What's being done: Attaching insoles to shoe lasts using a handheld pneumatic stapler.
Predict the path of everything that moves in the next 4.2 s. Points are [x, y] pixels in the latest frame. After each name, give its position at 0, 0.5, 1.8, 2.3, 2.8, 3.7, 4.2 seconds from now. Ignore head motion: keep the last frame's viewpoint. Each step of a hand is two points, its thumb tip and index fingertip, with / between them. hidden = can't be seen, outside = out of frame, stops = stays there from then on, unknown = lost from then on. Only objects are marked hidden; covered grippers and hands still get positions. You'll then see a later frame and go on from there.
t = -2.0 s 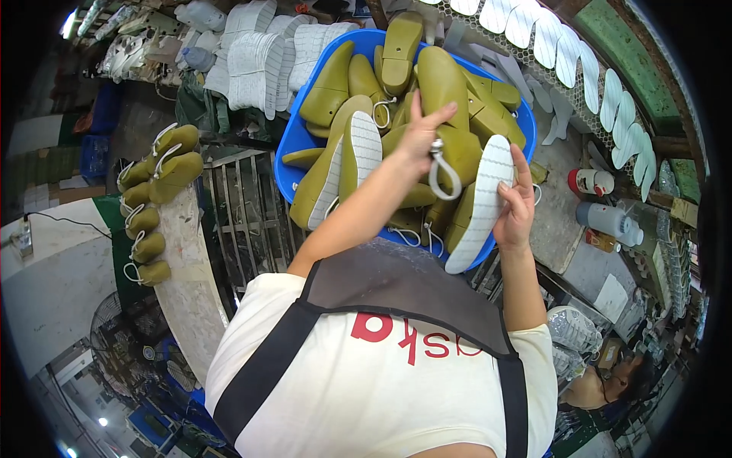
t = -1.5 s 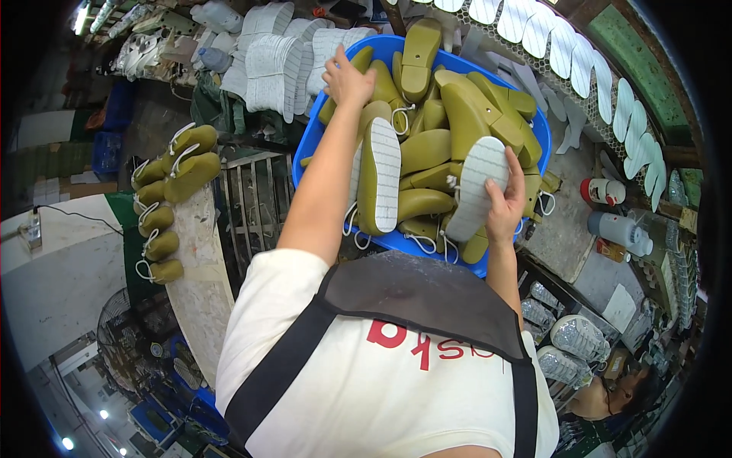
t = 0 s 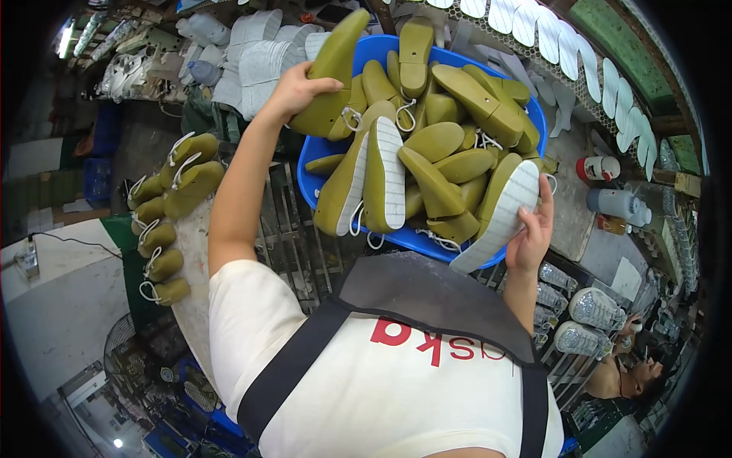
olive pneumatic stapler: [549, 167] [549, 167] [549, 167] [540, 166] [567, 265] [567, 193] [547, 163]
olive shoe last: [329, 74] [364, 214] [494, 253] [405, 250] [461, 235] [478, 151] [484, 171]
white striped insole: [501, 215] [486, 188] [502, 258] [414, 249] [467, 236] [483, 151] [492, 169]
left hand: [338, 83]/[330, 75] [332, 226]/[401, 167] [471, 296]/[483, 257] [423, 283]/[419, 258] [464, 267]/[463, 222] [487, 155]/[455, 152] [361, 81]/[353, 75]
right hand: [521, 210]/[537, 175] [505, 162]/[514, 120] [520, 236]/[503, 198] [529, 184]/[544, 180] [539, 279]/[545, 262] [557, 187]/[555, 192] [550, 169]/[554, 172]

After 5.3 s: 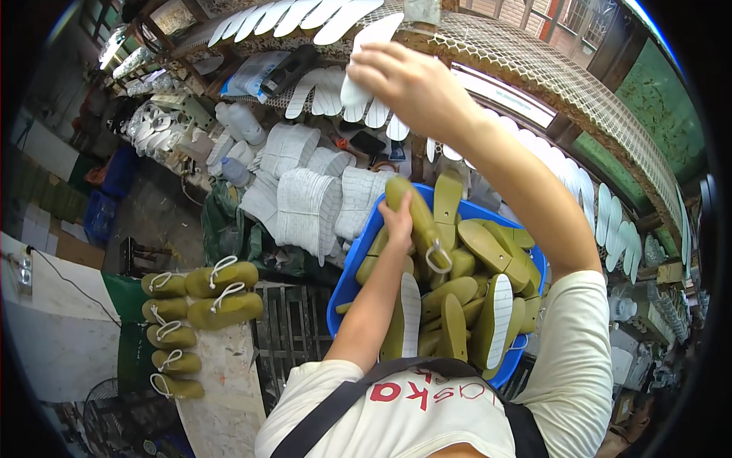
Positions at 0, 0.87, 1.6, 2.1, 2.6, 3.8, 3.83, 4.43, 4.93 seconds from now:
olive pneumatic stapler: [544, 291] [544, 291] [544, 291] [544, 291] [555, 318] [580, 315] [575, 314] [547, 297] [547, 297]
olive shoe last: [414, 220] [459, 328] [510, 374] [456, 372] [447, 366] [415, 305] [420, 307] [422, 301] [422, 301]
olive shoe last: [373, 258] [373, 258] [373, 258] [373, 258] [373, 258] [373, 258] [373, 258] [384, 224] [391, 235]
white striped insole: [368, 60] [462, 340] [516, 378] [464, 372] [454, 366] [419, 305] [425, 308] [424, 295] [424, 295]
left hand: [406, 191]/[395, 196] [457, 365]/[465, 326] [490, 410]/[495, 364] [472, 396]/[464, 366] [461, 388]/[449, 356] [422, 305]/[392, 287] [424, 309]/[399, 289] [392, 232]/[376, 213] [404, 243]/[387, 218]
right hand: [379, 83]/[353, 65] [509, 367]/[516, 337] [531, 371]/[521, 339] [542, 308]/[553, 304] [546, 327]/[541, 326] [572, 311]/[569, 316] [565, 309]/[563, 314] [572, 287]/[573, 283] [359, 71]/[344, 48]

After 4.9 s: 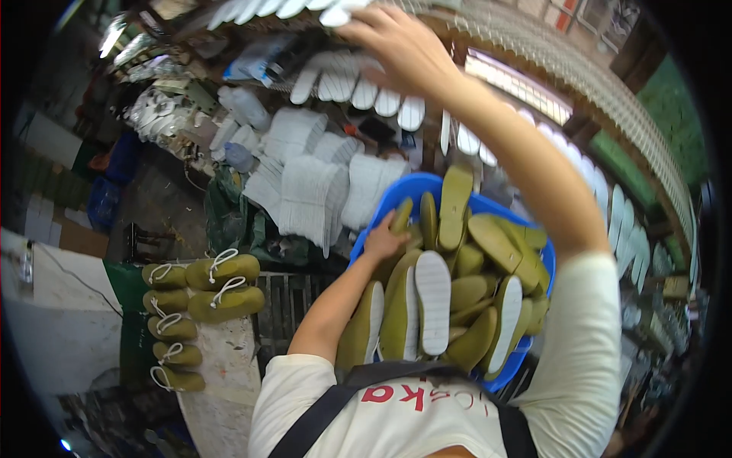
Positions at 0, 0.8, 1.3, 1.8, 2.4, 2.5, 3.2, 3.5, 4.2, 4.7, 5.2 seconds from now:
olive pneumatic stapler: [552, 297] [552, 297] [552, 297] [552, 297] [541, 287] [542, 282] [520, 388] [506, 422] [543, 282] [552, 290] [552, 290]
olive shoe last: [396, 227] [368, 292] [464, 325] [508, 383] [428, 371] [433, 367] [473, 369] [460, 358] [464, 305] stops
olive shoe last: hidden hidden hidden hidden hidden hidden hidden hidden hidden [409, 223] [382, 201]
white striped insole: [343, 11] [409, 274] [479, 361] [512, 388] [433, 371] [438, 367] [475, 370] [463, 357] [469, 306] stops
white striped insole: hidden hidden hidden hidden hidden hidden hidden hidden hidden [694, 235] [687, 220]
left hand: [409, 236]/[392, 210] [333, 287]/[381, 261] [456, 382]/[465, 337] [483, 416]/[496, 370] [444, 394]/[430, 364] [447, 391]/[434, 361] [473, 386]/[473, 350] [468, 365]/[465, 340] [422, 243]/[420, 238] [410, 210]/[418, 214] [382, 195]/[393, 198]
right hand: [367, 56]/[350, 30] [429, 335]/[419, 320] [518, 351]/[524, 309] [539, 374]/[521, 343] [529, 301]/[542, 299] [532, 296]/[545, 294] [517, 409]/[522, 384] [507, 427]/[507, 407] [536, 287]/[535, 288] [645, 277]/[646, 271] [684, 235]/[693, 235]

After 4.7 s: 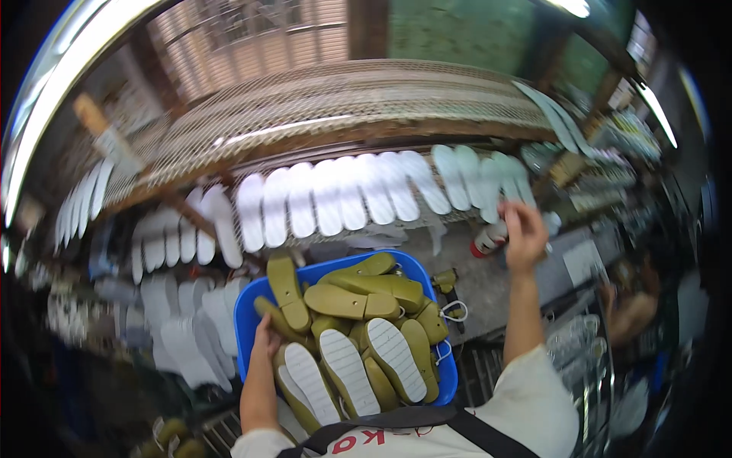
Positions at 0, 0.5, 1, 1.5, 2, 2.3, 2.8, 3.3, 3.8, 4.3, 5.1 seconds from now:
olive pneumatic stapler: [445, 283] [445, 283] [445, 283] [445, 283] [445, 283] [446, 276] [498, 333] [452, 431] [495, 283] [456, 278] [450, 286]
olive shoe last: [280, 322] [250, 317] [266, 367] [398, 411] [396, 416] [352, 443] [371, 411] [381, 412] [261, 397] [281, 398] hidden
olive shoe last: hidden hidden hidden [306, 311] [306, 311] [306, 311] [306, 311] [306, 311] [306, 311] [306, 311] [315, 324]
white striped insole: [544, 112] [537, 102] [303, 305] [402, 413] [401, 420] [356, 442] [376, 410] [385, 412] [264, 393] [283, 404] hidden
white striped insole: [570, 124] hidden hidden hidden hidden hidden hidden hidden hidden hidden [549, 104]
left hand: [270, 313]/[284, 308] [246, 313]/[258, 308] [277, 386]/[275, 350] [412, 443]/[402, 398] [420, 449]/[401, 410] [385, 452]/[368, 434] [396, 425]/[368, 397] [400, 426]/[385, 395] [276, 394]/[252, 391] [275, 349]/[260, 340] [313, 308]/[304, 307]
right hand: [515, 209]/[512, 202] [543, 118]/[555, 106] [346, 358]/[340, 295] [401, 406]/[366, 376] [440, 340]/[422, 328] [452, 300]/[466, 288] [498, 342]/[482, 340] [461, 436]/[446, 415] [484, 280]/[486, 284] [460, 280]/[463, 278] [554, 121]/[570, 111]

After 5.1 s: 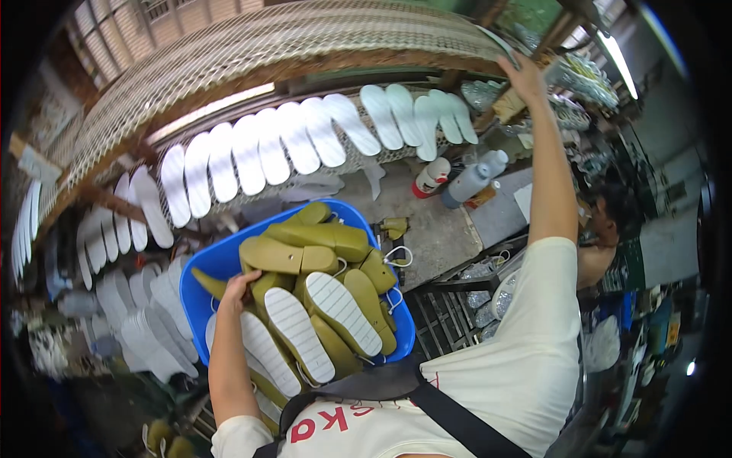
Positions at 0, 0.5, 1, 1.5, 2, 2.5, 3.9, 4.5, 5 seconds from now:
olive pneumatic stapler: [395, 230] [395, 230] [395, 230] [395, 230] [395, 230] [395, 230] [453, 315] [478, 233] [387, 244]
olive shoe last: [265, 286] [252, 275] [188, 280] [321, 369] [278, 377] [376, 393] [352, 362] [319, 368] [284, 402]
white striped insole: [498, 44] [498, 42] [343, 161] [276, 294] [276, 368] [381, 393] [356, 361] [321, 368] [276, 410]
left hand: [261, 269]/[253, 270] [268, 295]/[253, 268] [156, 274]/[174, 260] [315, 370]/[336, 357] [319, 392]/[297, 357] [397, 418]/[370, 371] [371, 379]/[346, 345] [325, 376]/[324, 358] [261, 423]/[270, 383]
right hand: [504, 62]/[522, 53] [529, 70]/[541, 63] [405, 238]/[392, 195] [358, 344]/[334, 308] [348, 407]/[331, 391] [387, 395]/[334, 372] [437, 340]/[426, 321] [451, 246]/[446, 244] [390, 258]/[395, 232]

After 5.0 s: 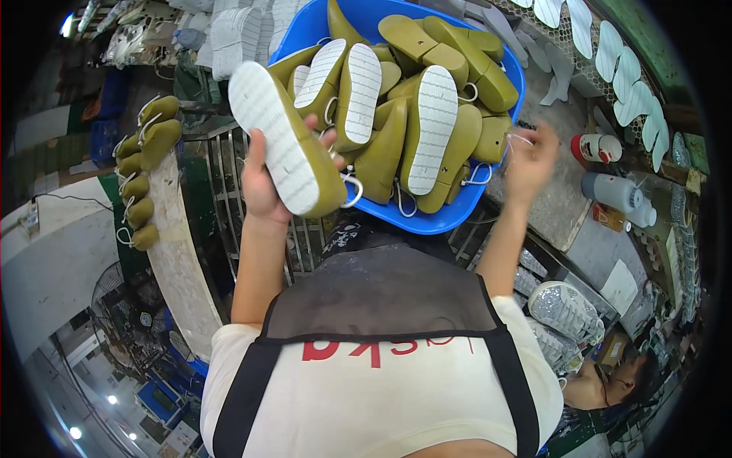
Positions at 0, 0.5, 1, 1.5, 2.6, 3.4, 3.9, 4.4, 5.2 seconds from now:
olive shoe last: [427, 131] [430, 143] [157, 266] [151, 253] stops
olive shoe last: [323, 80] [323, 80] [323, 80] [323, 80] [323, 80] [323, 80] [323, 80] [287, 113] [160, 210]
olive shoe last: [357, 97] [357, 97] [357, 97] [357, 97] [357, 97] [357, 97] [357, 97] [359, 43] [169, 172]
olive shoe last: [292, 143] [241, 239] [180, 307] [167, 268] [163, 277] stops
white striped insole: [319, 72] [319, 72] [319, 72] [319, 72] [319, 72] [319, 72] [319, 72] [279, 116] hidden
olive shoe last with white insole: [272, 141] [272, 141] [272, 141] [272, 141] [194, 239] [184, 298] [168, 314] stops
olive shoe last with white insole: [297, 85] [297, 85] [297, 85] [297, 85] [196, 176] [168, 291] [160, 297] stops
left hand: [247, 133]/[298, 112] [210, 251]/[251, 206] [172, 315]/[174, 294] [154, 272]/[159, 266] [177, 273]/[191, 226] [179, 310]/[184, 303] [173, 243]/[160, 219] [287, 129]/[284, 106] [157, 221]/[178, 197]
right hand: [513, 141]/[538, 128] [458, 156]/[465, 111] [166, 261]/[149, 230] [160, 263]/[150, 245] [238, 220]/[217, 154] [174, 305]/[166, 293] [330, 111]/[339, 82] [402, 66]/[373, 57] [172, 173]/[157, 164]

